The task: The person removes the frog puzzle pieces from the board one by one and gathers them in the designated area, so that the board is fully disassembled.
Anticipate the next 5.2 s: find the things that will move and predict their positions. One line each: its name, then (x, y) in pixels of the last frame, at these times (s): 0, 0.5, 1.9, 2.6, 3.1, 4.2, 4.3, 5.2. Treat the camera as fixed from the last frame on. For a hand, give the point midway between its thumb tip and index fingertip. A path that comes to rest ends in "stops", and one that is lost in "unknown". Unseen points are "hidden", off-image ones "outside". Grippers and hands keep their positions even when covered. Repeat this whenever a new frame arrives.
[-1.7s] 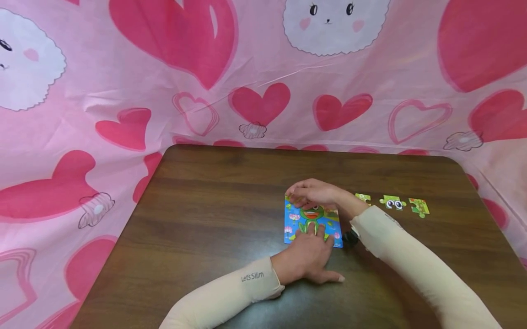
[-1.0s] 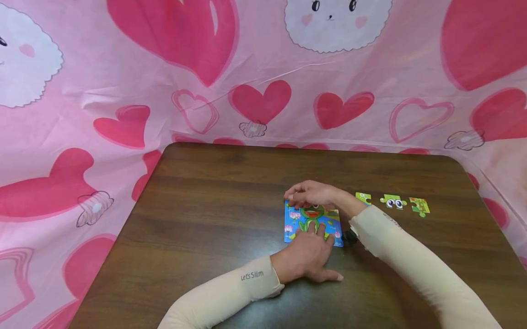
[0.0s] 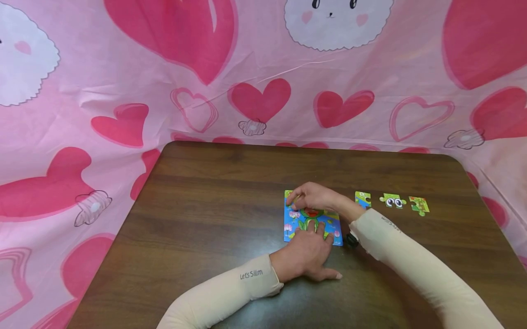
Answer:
blue puzzle piece with pink lotus: (294, 213) (294, 212) (306, 201) (342, 197) (359, 200) (368, 225) (368, 225) (363, 226)
right hand: (290, 207) (289, 210) (298, 195) (334, 188) (354, 190) (367, 215) (367, 215) (375, 206)

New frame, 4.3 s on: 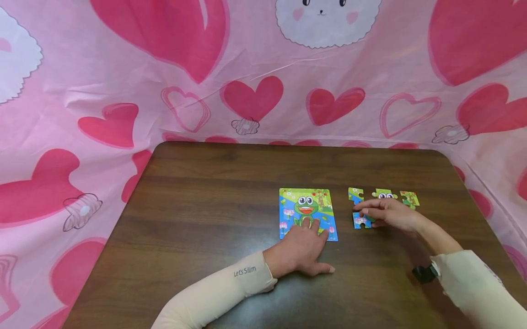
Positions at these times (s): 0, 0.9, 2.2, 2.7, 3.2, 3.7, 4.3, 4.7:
right hand: (361, 211) (368, 201) (325, 187) (314, 188) (309, 189) (307, 191) (304, 194) (304, 196)

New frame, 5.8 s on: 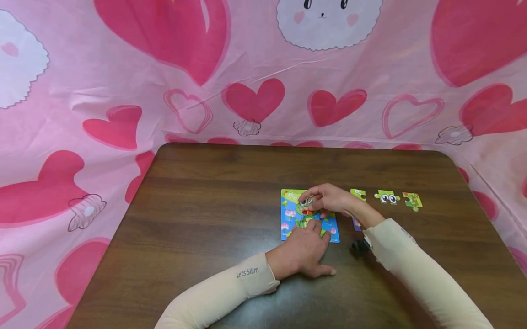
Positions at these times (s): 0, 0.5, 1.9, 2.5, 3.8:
puzzle piece with frog mouth: (309, 209) (310, 206) (328, 197) (348, 195) (390, 209)
right hand: (305, 207) (305, 205) (325, 187) (345, 186) (388, 197)

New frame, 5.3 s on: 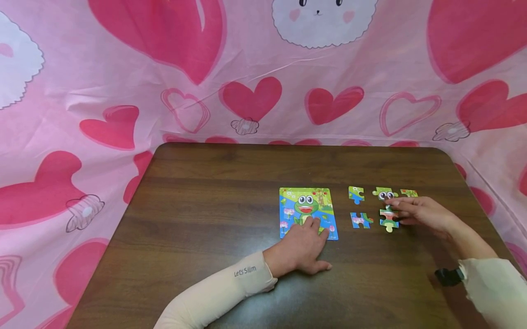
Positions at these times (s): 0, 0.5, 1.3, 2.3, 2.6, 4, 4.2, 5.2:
right hand: (392, 203) (396, 199) (401, 190) (366, 183) (350, 182) (321, 189) (320, 189) (319, 197)

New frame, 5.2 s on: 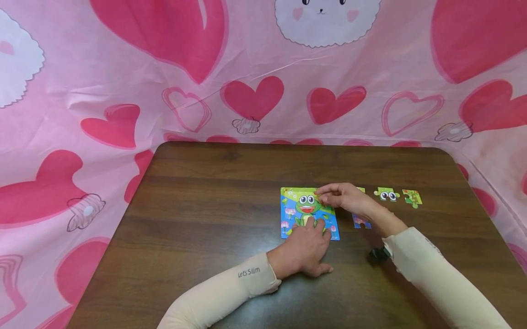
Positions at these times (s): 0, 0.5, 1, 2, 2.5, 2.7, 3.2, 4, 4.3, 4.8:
blue and green pond puzzle piece: (327, 210) (327, 210) (327, 209) (333, 208) (350, 204) (361, 203) (384, 203) (417, 215) (421, 219) (421, 219)
right hand: (320, 197) (321, 205) (318, 206) (329, 199) (346, 195) (357, 193) (381, 194) (412, 207) (417, 211) (422, 208)

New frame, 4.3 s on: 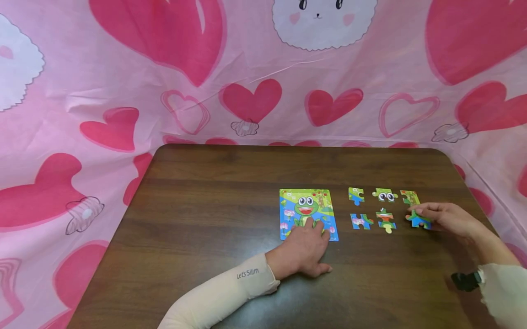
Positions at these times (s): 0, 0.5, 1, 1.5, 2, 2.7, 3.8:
right hand: (415, 211) (420, 208) (421, 206) (426, 203) (424, 199) (386, 185) (304, 193)

